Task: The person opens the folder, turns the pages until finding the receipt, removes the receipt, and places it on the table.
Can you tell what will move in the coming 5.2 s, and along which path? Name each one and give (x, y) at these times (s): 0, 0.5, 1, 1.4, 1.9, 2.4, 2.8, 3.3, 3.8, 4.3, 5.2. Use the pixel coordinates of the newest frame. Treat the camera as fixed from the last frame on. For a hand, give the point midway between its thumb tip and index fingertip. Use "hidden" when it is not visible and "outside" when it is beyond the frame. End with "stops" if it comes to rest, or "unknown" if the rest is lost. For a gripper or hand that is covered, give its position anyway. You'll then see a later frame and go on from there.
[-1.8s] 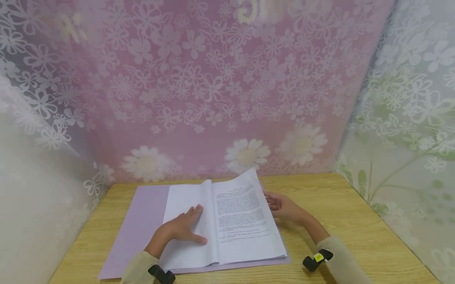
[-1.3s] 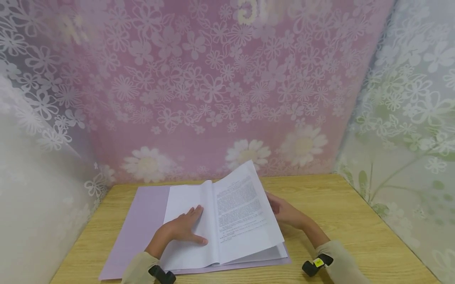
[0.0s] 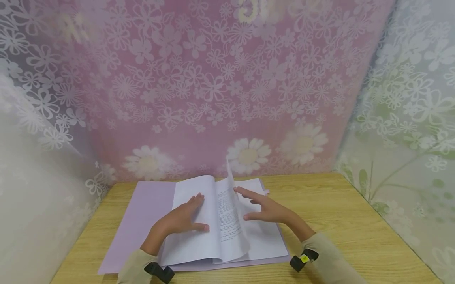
white page with dense text: (232, 215) (221, 215) (211, 218) (199, 220) (195, 221) (191, 221) stops
white page with printed table: (259, 227) (259, 227) (259, 227) (259, 227) (259, 227) (259, 227) (259, 227) (259, 227) (259, 227) (259, 227) (249, 214)
left hand: (211, 210) (215, 194) (217, 216) (213, 217) unknown
right hand: (244, 202) (236, 214) (232, 221) (229, 223) (225, 221) (250, 190) (263, 188) (265, 194) (264, 192) (261, 183) (258, 178)

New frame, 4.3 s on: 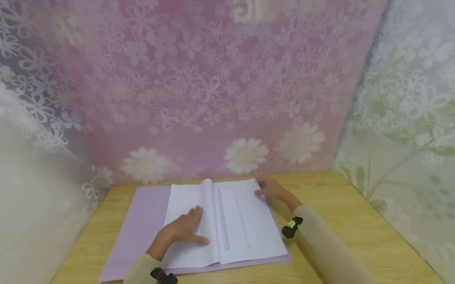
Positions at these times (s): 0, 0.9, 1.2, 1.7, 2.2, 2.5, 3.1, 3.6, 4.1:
white page with printed table: (247, 220) (246, 219) (247, 219) (245, 215) (244, 216) (240, 216) (231, 217) (227, 218) (221, 220)
right hand: (259, 183) (256, 178) (258, 174) (264, 185) (259, 200) (252, 206) (244, 215) (241, 218) (237, 219)

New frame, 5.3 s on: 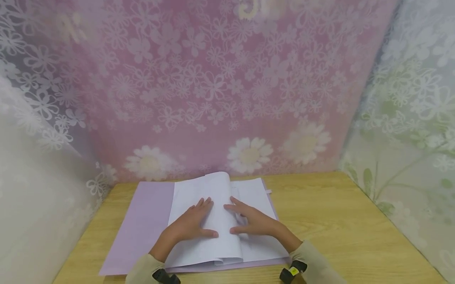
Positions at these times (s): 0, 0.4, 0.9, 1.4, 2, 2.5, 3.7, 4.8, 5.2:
white page with printed table: (210, 220) (203, 220) (197, 222) (193, 223) stops
white page with printed table: (255, 220) (255, 220) (255, 220) (255, 220) (255, 220) (255, 220) (249, 221) (246, 216) (241, 217)
right hand: (232, 217) (229, 220) (225, 229) (224, 230) (250, 182) (259, 178) (261, 179) (261, 197) (249, 205)

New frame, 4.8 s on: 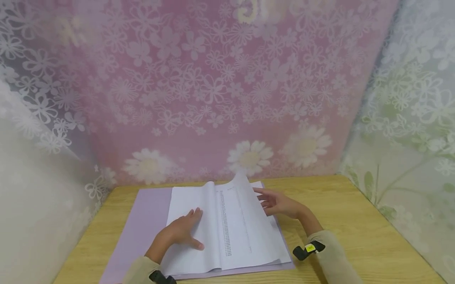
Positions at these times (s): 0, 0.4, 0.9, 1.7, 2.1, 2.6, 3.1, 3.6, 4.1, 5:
white page with printed table: (246, 221) (241, 221) (230, 223) (226, 224) (221, 224) (216, 225) (209, 224) (202, 224) (196, 225) (192, 226)
left hand: (207, 227) (207, 227) (207, 227) (207, 226) (207, 223) (216, 215) (221, 221) (218, 216) (217, 216) (216, 220)
right hand: (261, 200) (249, 209) (244, 218) (241, 222) (240, 224) (239, 223) (237, 215) (232, 218) (227, 230) (230, 221)

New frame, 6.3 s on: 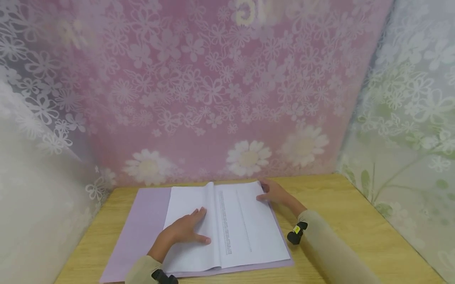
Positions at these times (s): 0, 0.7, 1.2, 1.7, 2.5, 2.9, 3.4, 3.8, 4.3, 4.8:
white page with printed table: (249, 223) (248, 222) (248, 221) (248, 219) (244, 219) (240, 219) (239, 219) (237, 220) (232, 222) (224, 222)
right hand: (262, 187) (261, 186) (263, 183) (266, 186) (257, 201) (253, 201) (247, 211) (243, 215) (239, 218) (237, 217)

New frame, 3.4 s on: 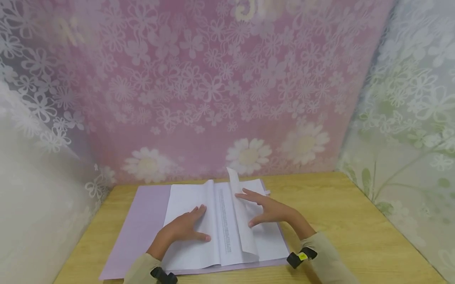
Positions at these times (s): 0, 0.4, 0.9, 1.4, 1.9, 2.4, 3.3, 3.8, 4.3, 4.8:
white page with printed table: (237, 219) (236, 219) (230, 221) (223, 221) (214, 221) (208, 222) (199, 222) (194, 223) stops
left hand: (213, 222) (213, 220) (213, 218) (212, 215) (216, 210) (218, 213) (216, 211) (212, 216) (210, 219) (209, 221)
right hand: (246, 210) (242, 214) (239, 216) (237, 215) (232, 214) (230, 214) (226, 224) (224, 230) (224, 227) (248, 192)

